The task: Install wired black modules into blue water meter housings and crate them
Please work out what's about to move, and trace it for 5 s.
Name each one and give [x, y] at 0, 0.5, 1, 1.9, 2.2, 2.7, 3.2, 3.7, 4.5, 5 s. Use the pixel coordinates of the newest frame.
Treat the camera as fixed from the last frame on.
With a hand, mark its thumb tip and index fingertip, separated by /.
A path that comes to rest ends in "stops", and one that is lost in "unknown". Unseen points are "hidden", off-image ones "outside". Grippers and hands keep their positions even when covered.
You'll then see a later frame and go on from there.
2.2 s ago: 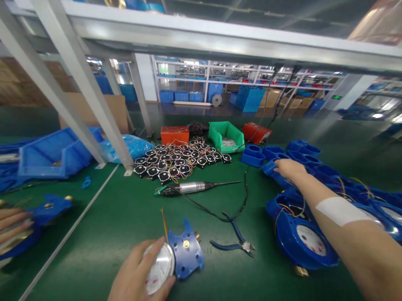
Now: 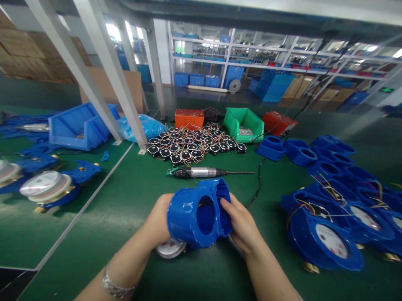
water meter body with white dial: [171, 246] [170, 246] [171, 240] [173, 231] [174, 236] [170, 235] [188, 263] [188, 265] [189, 265] [187, 263]
blue plastic meter housing: [199, 214] [197, 215] [192, 211] [190, 222] [191, 231] [187, 230] [192, 246] [192, 247] [192, 246] [190, 243]
left hand: [199, 217]/[190, 217] [198, 209]/[186, 213] unknown
right hand: [220, 197]/[214, 189] [222, 198]/[215, 189] [218, 201]/[213, 188] [196, 189]/[197, 200] [204, 188]/[200, 193] [209, 189]/[206, 196] [230, 213]/[224, 206] [215, 230]/[215, 211] [210, 233]/[212, 210] [207, 236]/[212, 210]

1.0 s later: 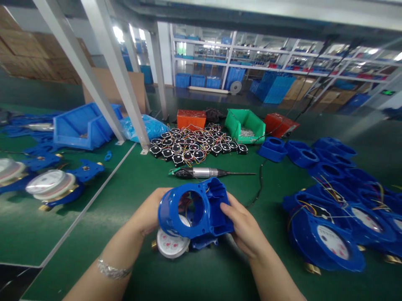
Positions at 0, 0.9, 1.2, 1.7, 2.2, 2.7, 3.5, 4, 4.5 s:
water meter body with white dial: [175, 239] [176, 230] [178, 235] [173, 234] [191, 262] [191, 263] [192, 264] [190, 262] [204, 263]
blue plastic meter housing: [195, 211] [193, 222] [194, 230] [189, 230] [194, 245] [195, 246] [195, 245] [193, 242] [202, 245]
blue-handled cutting pliers: [251, 231] [251, 231] [251, 231] [251, 231] [251, 231] [251, 231] [251, 231] [251, 231] [240, 222]
right hand: [221, 201]/[215, 188] [200, 189]/[200, 200] [207, 188]/[203, 193] [212, 189]/[208, 197] [232, 213]/[226, 207] [218, 229]/[217, 211] [213, 233]/[214, 210] [210, 236]/[214, 210] [234, 240]/[235, 229]

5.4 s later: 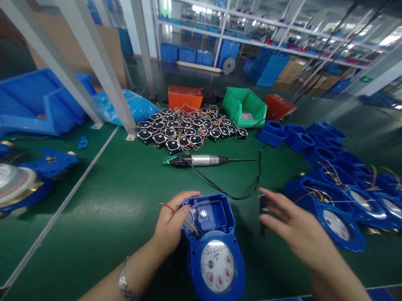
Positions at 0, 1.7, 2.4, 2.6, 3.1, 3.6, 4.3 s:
water meter body with white dial: [217, 266] [217, 264] [218, 254] [219, 249] [218, 249] [219, 257] [217, 265]
blue plastic meter housing: [213, 242] [214, 242] [214, 233] [214, 230] [215, 230] [215, 234] [213, 243]
blue-handled cutting pliers: [263, 213] [289, 198] [258, 230] [258, 230] [258, 230] [258, 230] hidden
wired black module: hidden hidden [222, 134] [216, 133] [225, 142] [230, 153] [227, 206]
left hand: [190, 203]/[198, 194] [190, 200]/[199, 194] [191, 199]/[200, 197] [191, 199]/[200, 197] [191, 198]/[200, 196] [189, 200]/[182, 173] [179, 211]/[181, 211]
right hand: [260, 217]/[257, 192] [298, 207]/[291, 170] [222, 144]/[222, 137] [212, 138]/[216, 129] [223, 144]/[227, 141] [228, 161]/[231, 149] [229, 215]/[221, 199]

